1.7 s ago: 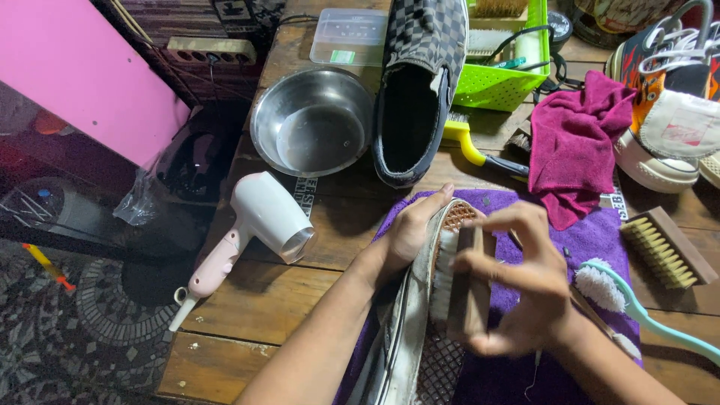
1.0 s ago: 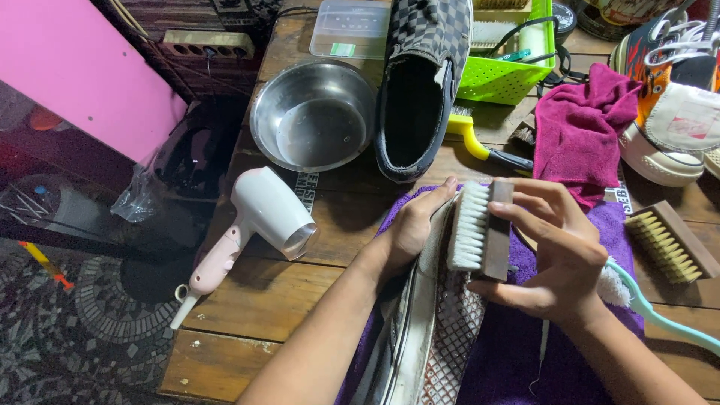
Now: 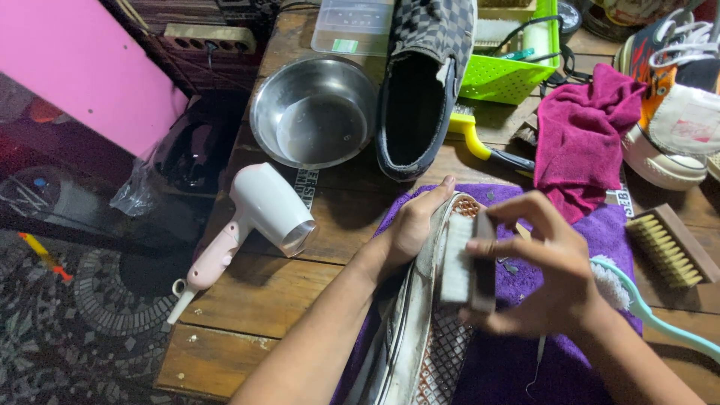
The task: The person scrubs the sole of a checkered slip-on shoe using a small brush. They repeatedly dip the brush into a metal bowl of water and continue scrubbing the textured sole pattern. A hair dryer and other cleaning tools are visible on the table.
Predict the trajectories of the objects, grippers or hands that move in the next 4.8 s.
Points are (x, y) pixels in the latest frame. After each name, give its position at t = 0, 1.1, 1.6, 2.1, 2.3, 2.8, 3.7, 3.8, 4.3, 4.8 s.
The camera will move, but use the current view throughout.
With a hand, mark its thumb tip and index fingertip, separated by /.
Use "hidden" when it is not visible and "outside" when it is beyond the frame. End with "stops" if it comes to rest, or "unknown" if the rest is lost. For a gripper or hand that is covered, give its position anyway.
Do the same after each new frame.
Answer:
wooden brush with white bristles: (470, 261) (467, 274) (480, 259) (472, 252) (457, 325) (467, 253) (457, 336) (459, 286) (460, 312) (447, 333)
left hand: (454, 176)/(471, 216) (454, 177)/(461, 219) (457, 179)/(470, 218) (456, 177)/(465, 221) (452, 176)/(490, 214) (455, 176)/(460, 223) (453, 176)/(490, 216) (453, 177)/(487, 212) (456, 176)/(491, 212) (466, 199)/(490, 210)
right hand: (461, 309)/(470, 243) (461, 316)/(460, 254) (472, 303)/(471, 244) (460, 311)/(464, 249) (450, 368)/(449, 302) (451, 311)/(463, 252) (455, 340)/(458, 286) (449, 339)/(450, 285) (434, 359)/(449, 298) (429, 395)/(436, 328)

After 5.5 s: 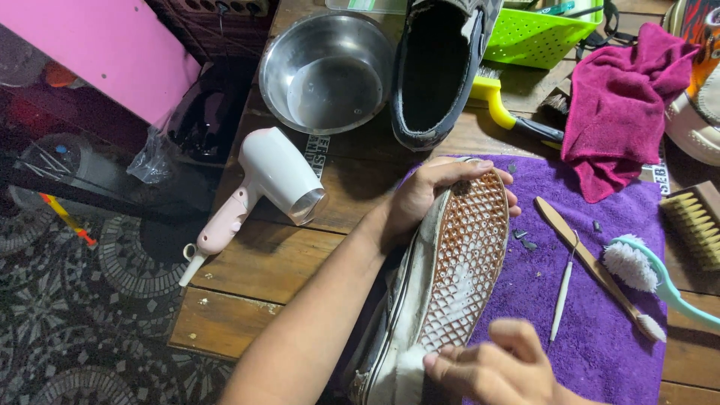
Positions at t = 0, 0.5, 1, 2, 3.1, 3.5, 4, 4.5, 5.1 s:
wooden brush with white bristles: (425, 380) (446, 358) (480, 277) (505, 209) (491, 203) (499, 196) (489, 232) (488, 213) (488, 204)
left hand: (483, 168)/(511, 181) (484, 167)/(511, 184) (490, 163)/(509, 187) (489, 172)/(513, 171) (478, 145)/(503, 183) (479, 147)/(507, 183) (479, 146)/(512, 183) (476, 148)/(487, 193) (478, 149)/(483, 187)
right hand: (459, 362)/(445, 344) (462, 380)/(447, 365) (468, 328)/(478, 271) (482, 269)/(487, 202) (473, 248)/(487, 186) (473, 250)/(491, 189) (467, 275)/(491, 219) (464, 263)/(491, 208) (465, 254)/(494, 199)

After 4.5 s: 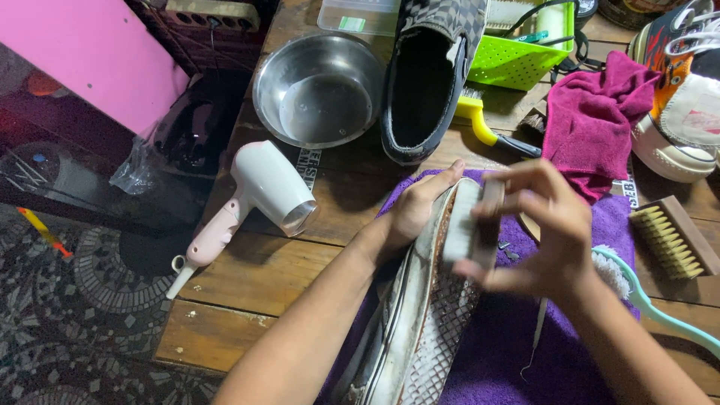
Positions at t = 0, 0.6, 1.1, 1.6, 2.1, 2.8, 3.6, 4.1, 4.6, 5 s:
wooden brush with white bristles: (474, 226) (474, 217) (472, 238) (484, 198) (475, 257) (465, 265) (461, 282) (436, 350) (430, 371) (423, 377)
left hand: (462, 164)/(473, 207) (463, 165)/(469, 201) (462, 163)/(469, 204) (464, 161)/(491, 186) (458, 163)/(488, 199) (463, 165)/(493, 208) (458, 160)/(497, 197) (467, 179)/(496, 201) (461, 180)/(495, 197) (457, 178)/(495, 195)
right hand: (452, 274)/(477, 221) (453, 265)/(479, 213) (448, 276)/(479, 218) (457, 240)/(487, 191) (460, 297)/(476, 243) (446, 294)/(467, 241) (435, 337)/(454, 280) (426, 376)/(441, 318) (415, 381)/(434, 330) (412, 404)/(429, 348)

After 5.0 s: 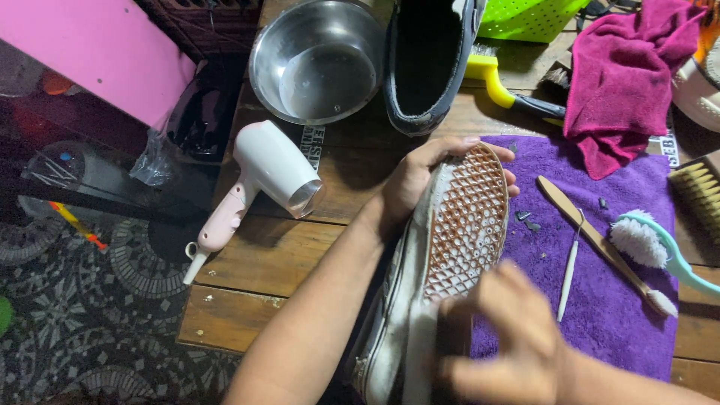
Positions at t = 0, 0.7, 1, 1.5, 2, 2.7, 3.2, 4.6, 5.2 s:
wooden brush with white bristles: (436, 353) (431, 377) (441, 373) (483, 283) (501, 191) (479, 218) (491, 218) (504, 190) (516, 197)
left hand: (471, 143)/(514, 159) (474, 141)/(513, 160) (477, 145)/(514, 162) (479, 145)/(515, 162) (486, 138)/(511, 161) (477, 123)/(501, 162) stops
right hand: (426, 380)/(443, 324) (413, 398)/(440, 354) (436, 382)/(461, 330) (460, 329)/(479, 277) (478, 257)/(486, 203) (497, 290)/(467, 186) (491, 292)/(467, 181) (493, 252)/(495, 165) (518, 262)/(502, 180)

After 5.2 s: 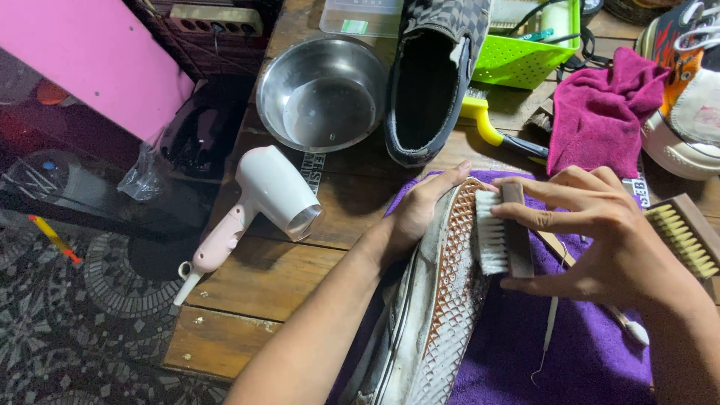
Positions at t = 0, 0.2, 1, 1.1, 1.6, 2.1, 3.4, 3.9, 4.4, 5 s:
wooden brush with white bristles: (505, 232) (508, 232) (510, 230) (510, 234) (512, 237) (506, 222) (467, 290) (473, 243) (475, 254) (459, 315)
slip-on shoe with brown waffle sole: (433, 297) (435, 295) (430, 300) (432, 299) (435, 301) (432, 301) (420, 302) stops
left hand: (470, 165)/(503, 197) (470, 165)/(504, 195) (472, 168)/(497, 195) (472, 168)/(502, 192) (472, 169)/(494, 196) (474, 170)/(499, 198) (467, 171)/(505, 200) (465, 164)/(490, 199) (474, 167)/(492, 203) (478, 188)/(505, 200)
right hand: (507, 293)/(492, 215) (523, 289)/(523, 161) (519, 280)/(522, 180) (517, 282)/(517, 184) (507, 277)/(520, 183) (501, 271)/(521, 178) (456, 343)/(466, 249) (443, 300)/(474, 226) (453, 302)/(492, 200) (449, 369)/(466, 280)

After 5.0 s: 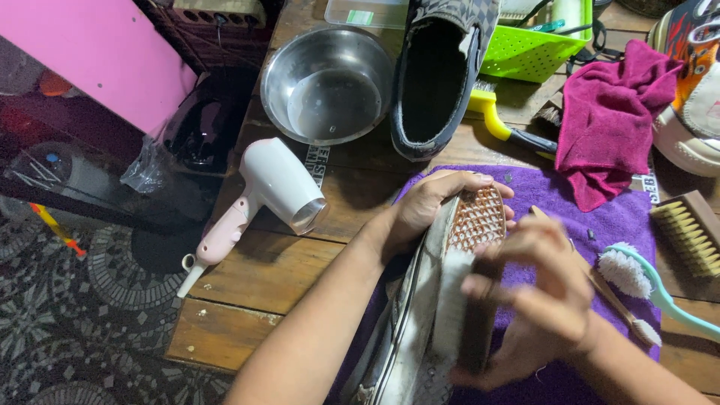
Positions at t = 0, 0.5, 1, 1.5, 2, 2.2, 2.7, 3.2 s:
wooden brush with white bristles: (465, 309) (470, 284) (495, 209) (504, 232) (490, 282) (487, 233) (495, 235) (466, 335)
slip-on shoe with brown waffle sole: (425, 301) (429, 296) (439, 293) (439, 298) (422, 309) (427, 297) (433, 294) (426, 298)
left hand: (485, 182)/(511, 195) (484, 169)/(501, 192) (483, 165)/(501, 191) (487, 166)/(504, 194) (482, 161)/(517, 160) (477, 169)/(505, 144) (434, 157)/(498, 176) (448, 159)/(490, 133)
right hand: (454, 363)/(472, 274) (457, 341)/(470, 263) (469, 268)/(500, 200) (481, 285)/(512, 217) (470, 328)/(488, 258) (473, 285)/(482, 216) (474, 287)/(489, 220) (451, 382)/(464, 301)

